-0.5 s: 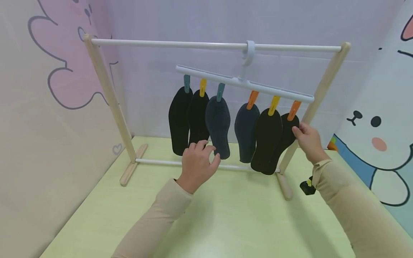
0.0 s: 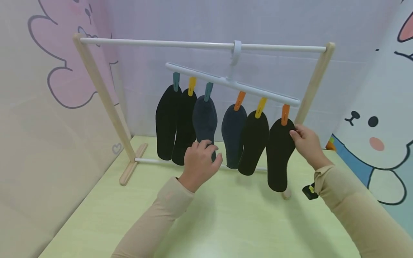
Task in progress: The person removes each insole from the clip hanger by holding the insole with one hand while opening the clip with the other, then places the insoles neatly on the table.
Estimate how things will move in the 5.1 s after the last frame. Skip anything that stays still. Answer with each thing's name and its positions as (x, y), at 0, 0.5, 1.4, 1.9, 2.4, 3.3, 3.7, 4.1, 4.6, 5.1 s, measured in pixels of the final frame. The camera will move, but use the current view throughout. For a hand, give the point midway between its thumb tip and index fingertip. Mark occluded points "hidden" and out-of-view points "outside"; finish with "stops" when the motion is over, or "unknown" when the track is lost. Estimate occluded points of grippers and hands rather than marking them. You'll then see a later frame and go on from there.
black insole: hidden (278, 159) (279, 167) (272, 169) (265, 170) (255, 172) (250, 173) (247, 174) (238, 176) (235, 177)
white clip hanger with colored clips: hidden (227, 83) (227, 83) (226, 82) (225, 82) (219, 83) (217, 83) stops

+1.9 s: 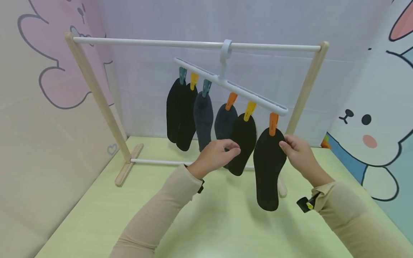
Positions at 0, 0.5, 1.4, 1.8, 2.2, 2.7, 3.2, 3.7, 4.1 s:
black insole: (268, 168) (261, 169) (251, 171) (247, 172) (244, 174) (235, 176) (232, 176) (237, 168) (240, 174)
white clip hanger with colored clips: (221, 82) (220, 81) (215, 83) (213, 82) (213, 82) (212, 82) (211, 81) (211, 82) (216, 83)
left hand: (239, 151) (242, 149) (251, 141) (248, 137) (247, 135) (245, 133) (247, 129) (252, 124) (256, 124)
right hand: (279, 144) (273, 147) (262, 148) (258, 148) (255, 149) (248, 152) (245, 153) (244, 160) (245, 170)

